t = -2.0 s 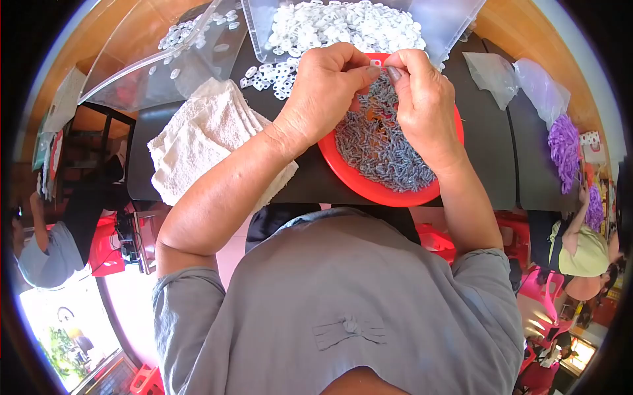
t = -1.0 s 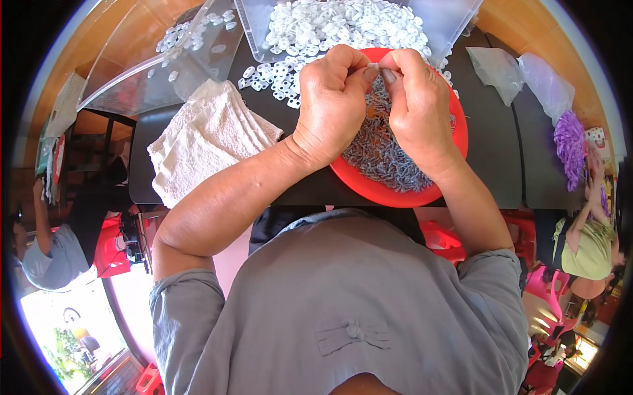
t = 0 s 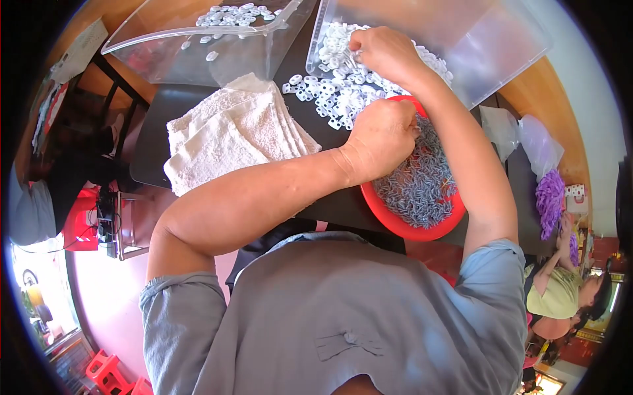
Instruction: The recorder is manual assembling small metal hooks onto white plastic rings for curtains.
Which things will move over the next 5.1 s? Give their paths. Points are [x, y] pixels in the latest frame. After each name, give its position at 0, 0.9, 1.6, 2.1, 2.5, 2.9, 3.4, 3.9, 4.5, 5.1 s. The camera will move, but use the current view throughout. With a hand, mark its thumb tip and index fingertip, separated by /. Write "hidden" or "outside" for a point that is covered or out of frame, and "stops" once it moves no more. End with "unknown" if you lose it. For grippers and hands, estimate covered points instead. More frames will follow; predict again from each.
white oval plastic ring: hidden [375, 107] [420, 82] [423, 87] [421, 88] [426, 89] [427, 107] [428, 107] stops
left hand: [413, 130]/[406, 126] [391, 64]/[393, 68] [402, 81]/[405, 92] [412, 85]/[409, 92] [414, 91]/[409, 94] [421, 90]/[415, 91] [434, 125]/[432, 100] [433, 125]/[430, 99] [438, 133]/[432, 114] [435, 138]/[435, 113]
right hand: [359, 54]/[357, 46] [382, 104]/[378, 97] [427, 83]/[420, 81] [434, 87]/[425, 84] [430, 90]/[422, 85] [437, 88]/[423, 92] [442, 102]/[426, 111] [443, 103]/[426, 111] [441, 111]/[424, 120] [442, 111]/[426, 119]

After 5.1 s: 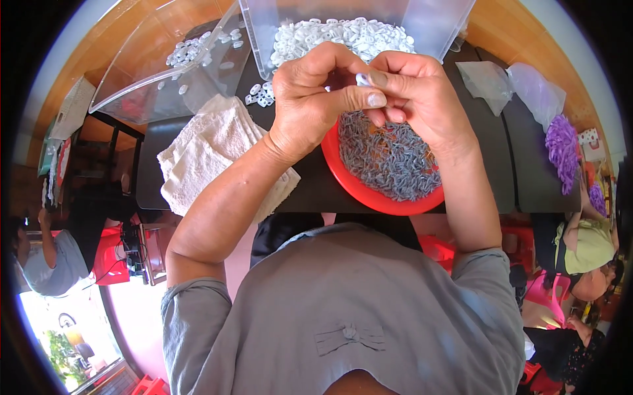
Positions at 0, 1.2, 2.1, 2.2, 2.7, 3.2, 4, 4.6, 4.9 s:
white oval plastic ring: [363, 80] [361, 65] [365, 61] [368, 63] hidden hidden hidden hidden [393, 62]
left hand: [380, 104]/[371, 78] [373, 78]/[361, 61] [359, 70]/[361, 76] [358, 71]/[358, 77] [358, 66]/[358, 73] [360, 65]/[360, 70] [360, 67]/[358, 73] [353, 68]/[355, 75] [355, 72]/[354, 81]
right hand: [377, 73]/[369, 88] [372, 59]/[363, 68] [371, 62]/[367, 64] [374, 62]/[370, 64] [385, 58]/[377, 51] [388, 61]/[381, 52] [377, 69]/[373, 65] [374, 65]/[371, 61] [405, 58]/[392, 50]

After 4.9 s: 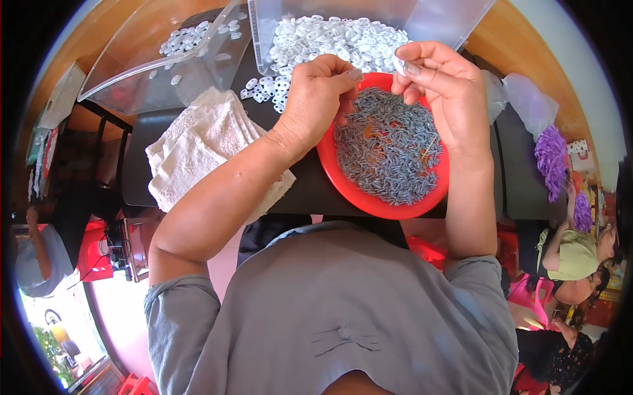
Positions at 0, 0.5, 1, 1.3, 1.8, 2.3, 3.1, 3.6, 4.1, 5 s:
white oval plastic ring: [400, 66] [384, 68] [382, 67] [381, 68] [374, 70] [373, 68] [375, 72] [387, 88] [382, 96] [269, 31]
left hand: [358, 72]/[356, 81] [357, 65]/[355, 74] [363, 71]/[361, 77] [367, 73]/[363, 80] [366, 73]/[366, 81] [362, 71]/[364, 79] [372, 74]/[367, 83] [396, 105]/[389, 81] [393, 112]/[387, 90] [262, 24]/[254, 20]
right hand: [413, 63]/[399, 54] [394, 73]/[384, 59] [391, 75]/[386, 57] [390, 76]/[385, 58] [384, 76]/[376, 62] [379, 75]/[373, 72] [383, 73]/[373, 78] [401, 79]/[390, 91] [394, 88]/[381, 100] [386, 92]/[386, 82]

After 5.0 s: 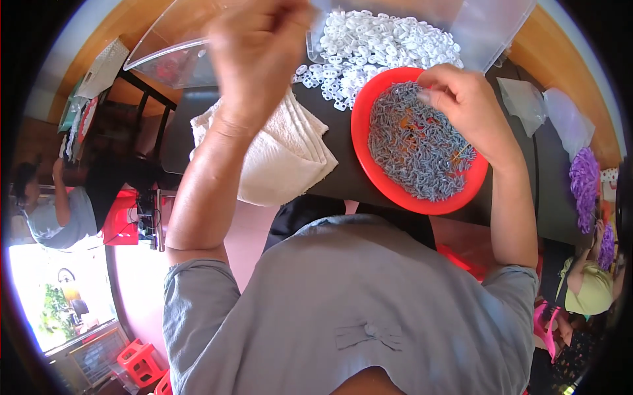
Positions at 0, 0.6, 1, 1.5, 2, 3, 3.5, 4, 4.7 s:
white plastic ring insert: hidden hidden [357, 73] [424, 77] [414, 79] [414, 87] [412, 86] [416, 84] [414, 78]
left hand: [312, 13]/[304, 8] [334, 94]/[323, 86] [353, 75]/[350, 79] [420, 83]/[420, 75] [412, 82]/[410, 78] [411, 88]/[408, 91] [407, 87]/[405, 89] [413, 83]/[411, 86] [410, 76]/[411, 82]
right hand: [429, 89]/[429, 79] [411, 119]/[412, 117] [414, 107]/[411, 103] [436, 78]/[425, 92] [416, 86]/[409, 88] [428, 106]/[428, 98] [431, 105]/[430, 98] [433, 86]/[428, 80] [431, 80]/[431, 74]

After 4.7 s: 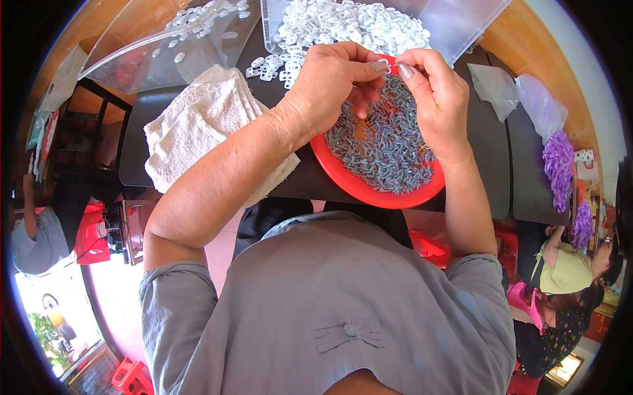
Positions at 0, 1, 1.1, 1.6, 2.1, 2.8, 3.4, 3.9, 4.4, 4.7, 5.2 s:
white plastic ring insert: [385, 66] [384, 64] [385, 64] [384, 67] [380, 70] [386, 76] [345, 24] [349, 26] [353, 29] stops
white oval plastic ring: hidden hidden hidden hidden hidden hidden [365, 54] [335, 76] [336, 71] [343, 73] [340, 84]
left hand: [381, 64]/[381, 71] [385, 66]/[383, 70] [383, 65]/[383, 69] [384, 71]/[382, 77] [381, 72]/[378, 79] [384, 80]/[381, 87] [344, 28]/[346, 32] [341, 30]/[350, 30] [338, 28]/[361, 33] [341, 28]/[362, 35] [345, 30]/[362, 35]
right hand: [403, 68]/[403, 61] [403, 69]/[401, 61] [405, 71]/[400, 61] [406, 78]/[399, 68] [400, 82]/[388, 71] [363, 35]/[371, 33] [372, 57]/[375, 56] [343, 76]/[332, 63] [343, 76]/[336, 63] [349, 76]/[340, 63] [349, 85]/[337, 73]

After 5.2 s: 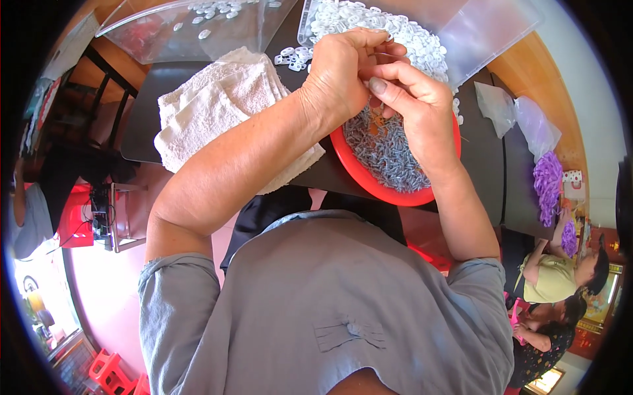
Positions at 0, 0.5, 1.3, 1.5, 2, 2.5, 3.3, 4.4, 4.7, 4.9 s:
white plastic ring insert: [390, 38] [395, 44] [403, 55] [403, 54] hidden hidden hidden hidden hidden hidden
white oval plastic ring: [368, 84] [380, 74] [415, 54] [409, 54] [418, 72] [420, 74] [418, 79] [413, 78] [409, 74] [418, 74]
left hand: [378, 36]/[391, 43] [382, 39]/[390, 47] [401, 57]/[399, 64] [404, 57]/[402, 64] [422, 86]/[421, 62] [426, 90]/[426, 70] [426, 96]/[422, 78] [426, 95]/[417, 75] [422, 88]/[414, 69] [428, 91]/[424, 70]
right hand: [377, 86]/[367, 73] [393, 77]/[386, 65] [424, 61]/[418, 50] [420, 61]/[413, 49] [434, 67]/[418, 69] [435, 69]/[418, 79] [433, 75]/[414, 85] [429, 75]/[413, 85] [426, 71]/[412, 82] [434, 69]/[421, 80]

